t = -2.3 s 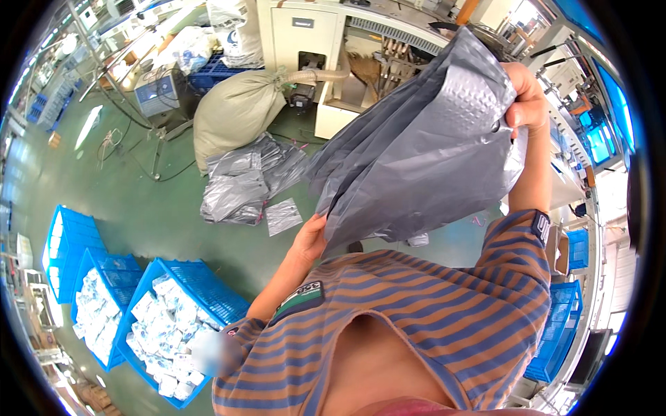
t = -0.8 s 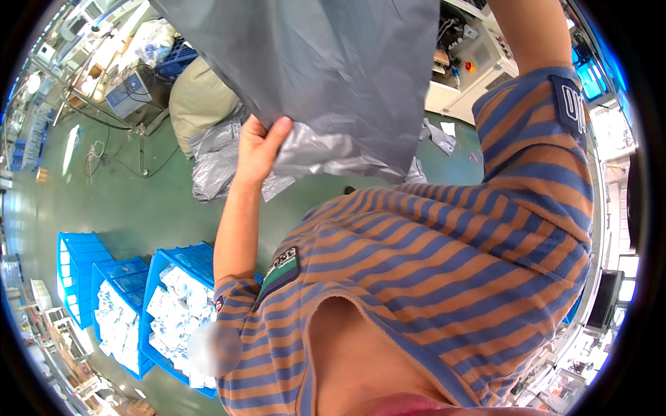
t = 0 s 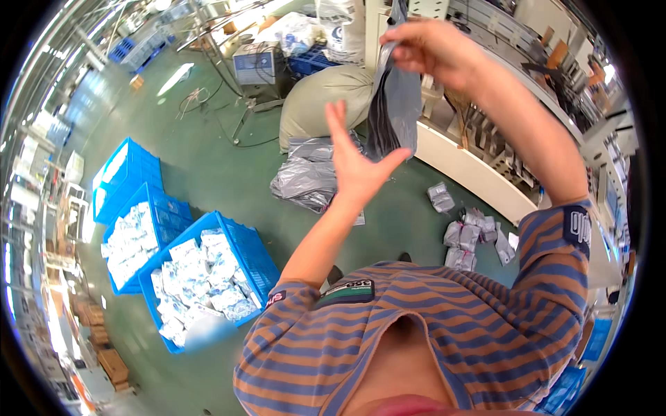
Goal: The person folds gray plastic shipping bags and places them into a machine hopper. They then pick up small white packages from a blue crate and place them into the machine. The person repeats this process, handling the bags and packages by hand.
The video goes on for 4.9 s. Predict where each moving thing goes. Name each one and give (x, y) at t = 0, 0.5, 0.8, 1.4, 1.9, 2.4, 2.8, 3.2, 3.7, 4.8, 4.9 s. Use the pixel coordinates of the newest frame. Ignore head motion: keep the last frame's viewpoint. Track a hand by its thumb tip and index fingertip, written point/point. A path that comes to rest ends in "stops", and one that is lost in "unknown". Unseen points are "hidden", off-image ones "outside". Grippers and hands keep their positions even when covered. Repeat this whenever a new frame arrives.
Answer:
stack of gray plastic bags: (395, 99) (442, 119) (437, 201) (461, 141) (389, 199) (370, 179) (356, 180) (343, 180) (392, 205) (377, 160) (389, 157)
left hand: (389, 141)/(332, 106) (350, 172)/(351, 155) (366, 230)/(373, 219) (325, 201)/(325, 185) (330, 195)/(328, 185) (319, 180)/(316, 183) (328, 185)/(332, 178) (355, 194)/(358, 185) (339, 170)/(324, 152) (359, 163)/(361, 158) (372, 163)/(375, 158)
right hand: (391, 32)/(388, 36) (522, 50)/(509, 52) (491, 179)/(491, 182) (442, 163)/(446, 157) (374, 216)/(377, 218) (354, 179)/(354, 182) (338, 172)/(338, 180) (364, 184)/(365, 188) (395, 212)/(399, 214) (366, 162)/(370, 167) (376, 160)/(382, 167)

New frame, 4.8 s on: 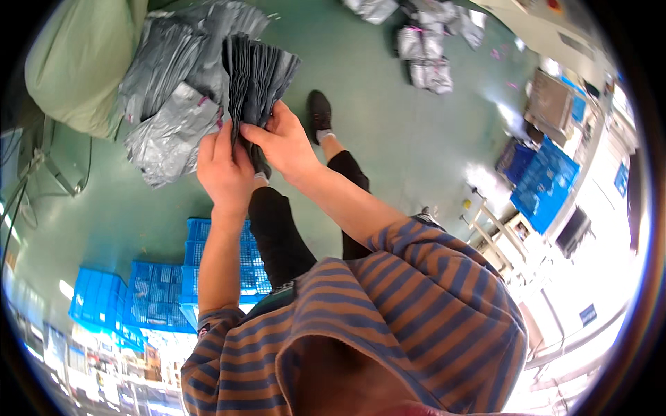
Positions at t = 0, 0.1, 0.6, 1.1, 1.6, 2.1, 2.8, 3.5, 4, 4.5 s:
stack of gray plastic bags: (258, 88) (291, 82) (490, 112) (545, 110) hidden hidden hidden hidden hidden hidden
left hand: (233, 138)/(228, 123) (268, 138)/(265, 121) (454, 167)/(477, 155) (531, 140)/(539, 93) unknown
right hand: (247, 128)/(256, 110) (274, 129)/(286, 108) (478, 137)/(470, 124) (558, 119)/(547, 94) unknown

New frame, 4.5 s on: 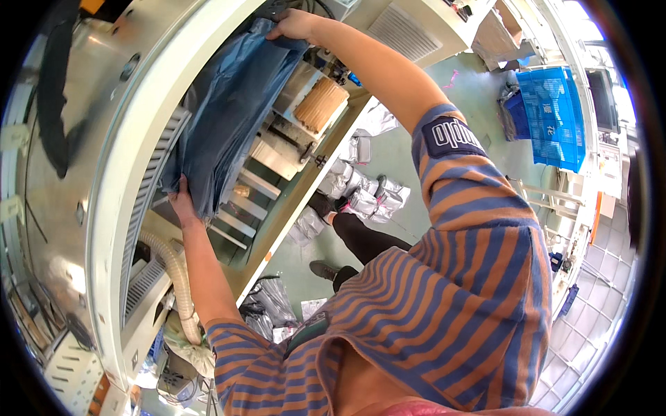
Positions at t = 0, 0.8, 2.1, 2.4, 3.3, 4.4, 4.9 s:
stack of gray plastic bags: (231, 114) (246, 91) (246, 94) (244, 94) (243, 99) (244, 97) (248, 106)
left hand: (181, 176)/(176, 171) (193, 145)/(192, 142) (182, 154)/(176, 146) (181, 155)/(175, 147) (188, 159)/(188, 155) (198, 164)/(191, 160) (206, 156)/(205, 158)
right hand: (264, 38)/(268, 21) (280, 17)/(285, 16) (274, 15)/(279, 15) (272, 13)/(281, 13) (281, 20)/(287, 29) (294, 27)/(295, 34) (303, 41)/(309, 42)

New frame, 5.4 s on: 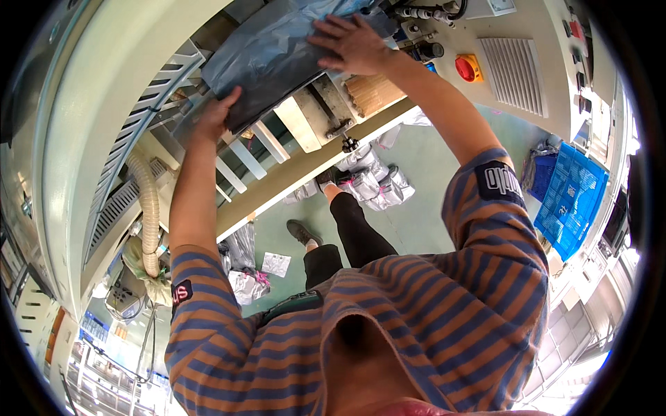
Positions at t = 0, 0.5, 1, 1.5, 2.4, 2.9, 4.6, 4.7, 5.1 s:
stack of gray plastic bags: (286, 57) (276, 66) (259, 70) (248, 80) (265, 85) (260, 78) (284, 53) (285, 50) hidden
left hand: (237, 91)/(234, 93) (233, 95)/(216, 93) (198, 79)/(213, 73) (191, 62)/(208, 59) (229, 103)/(231, 100) (228, 78)/(216, 69) (260, 105)/(268, 76) (246, 116)/(260, 94) (178, 142)/(174, 131)
right hand: (323, 54)/(313, 29) (313, 61)/(299, 37) (286, 69)/(277, 42) (256, 91)/(250, 59) (249, 16)/(251, 20) (249, 11)/(266, 18) (330, 48)/(314, 31) (328, 52)/(308, 35) (360, 75)/(357, 51)

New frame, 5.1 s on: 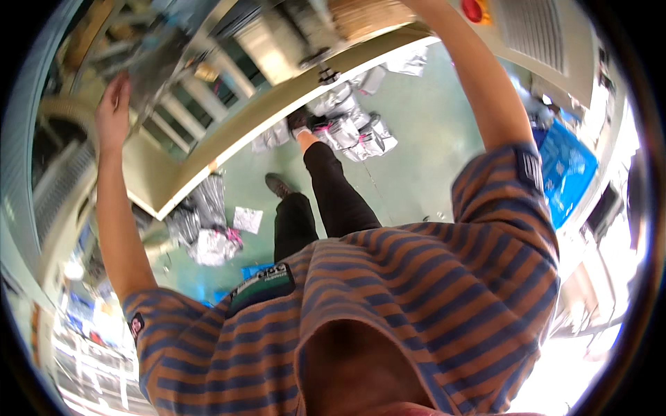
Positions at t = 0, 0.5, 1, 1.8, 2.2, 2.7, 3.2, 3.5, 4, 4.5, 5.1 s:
bundle of gray plastic bags: (213, 246) (213, 246) (213, 246) (209, 249) (211, 261) (218, 288) (191, 364) (190, 389) (187, 367) (167, 370) (215, 344)
pink tie ribbon: (233, 237) (233, 237) (233, 237) (216, 234) (222, 251) (235, 284) (210, 358) (196, 392) outside (192, 367) outside
left hand: (126, 85)/(124, 73) (276, 256)/(273, 250) (239, 236)/(234, 239) (221, 237)/(219, 237) (228, 255)/(226, 253) (242, 276)/(236, 273) (201, 332)/(194, 332) (181, 369)/(174, 370) (166, 343)/(158, 343) (177, 334)/(174, 330) (193, 318)/(187, 315)
right hand: outside (328, 210)/(326, 204) (338, 216)/(331, 201) (335, 212)/(332, 203) (239, 257)/(230, 254) (234, 277)/(237, 273) (203, 357)/(204, 347) (210, 390)/(211, 368) (210, 405)/(218, 400) (192, 351)/(179, 350) outside

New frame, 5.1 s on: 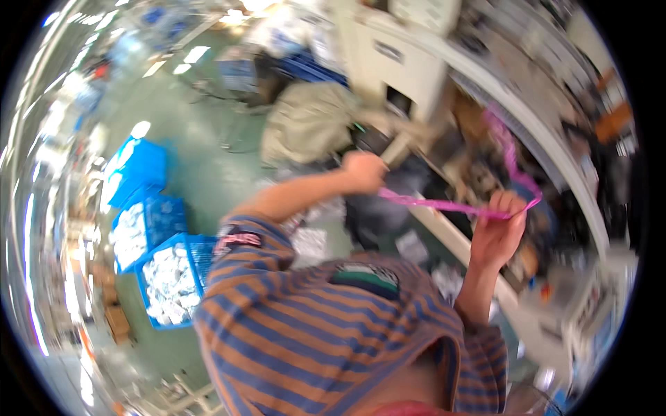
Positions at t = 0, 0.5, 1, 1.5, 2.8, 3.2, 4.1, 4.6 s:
bundle of gray plastic bags: (380, 203) (414, 183) (498, 197) (546, 189) (541, 212) stops
pink tie ribbon: (479, 211) (425, 222) (425, 222) hidden hidden hidden hidden hidden
left hand: (377, 184)/(371, 178) (411, 157)/(418, 147) (480, 153)/(463, 108) (486, 173)/(498, 182) (520, 172)/(514, 175) (523, 163)/(517, 165) (522, 173)/(516, 169) (523, 172)/(519, 169)
right hand: (494, 200)/(489, 196) (426, 175)/(432, 156) (529, 171)/(529, 155) (622, 183)/(626, 174) (572, 230)/(573, 231) (574, 227)/(574, 228) (568, 233)/(568, 234) (564, 231)/(564, 233)

